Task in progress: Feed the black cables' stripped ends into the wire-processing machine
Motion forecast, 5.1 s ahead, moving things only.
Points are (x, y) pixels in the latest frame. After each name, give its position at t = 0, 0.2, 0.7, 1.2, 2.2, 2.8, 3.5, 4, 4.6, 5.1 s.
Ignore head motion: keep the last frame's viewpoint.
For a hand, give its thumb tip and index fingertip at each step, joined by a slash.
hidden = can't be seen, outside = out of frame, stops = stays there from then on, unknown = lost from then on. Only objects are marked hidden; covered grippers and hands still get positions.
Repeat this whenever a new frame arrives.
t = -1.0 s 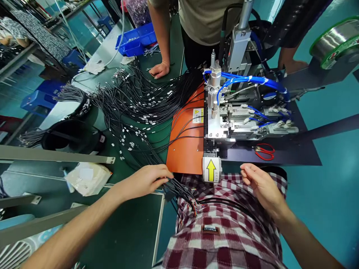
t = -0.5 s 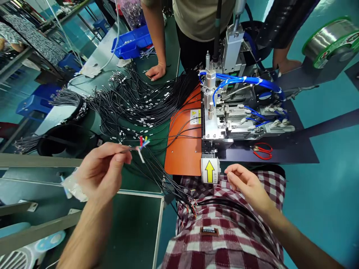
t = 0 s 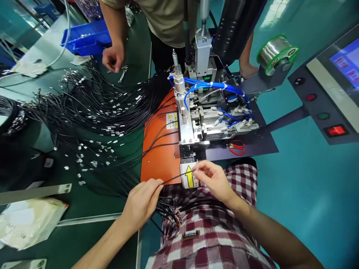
black cable with stripped colored wire ends: (173, 179) (177, 179) (191, 169) (193, 169) (193, 166) (191, 165) (191, 171) (187, 163) (189, 165) (191, 168)
left hand: (160, 188)/(163, 184) (173, 188)/(175, 182) (191, 172)/(196, 170) (192, 175)/(197, 170) (197, 168)/(199, 171) (193, 166)/(196, 168) (191, 175)/(198, 171) (190, 162)/(192, 163) (194, 166)/(193, 169) (194, 171)/(197, 172)
right hand: (193, 171)/(194, 170) (192, 171)/(193, 171) (205, 162)/(201, 162) (203, 166)/(198, 165) (201, 165)/(200, 168) (199, 170)/(196, 170) (199, 176)/(202, 174) (190, 168)/(190, 171) (196, 166)/(196, 166) (196, 168)/(197, 172)

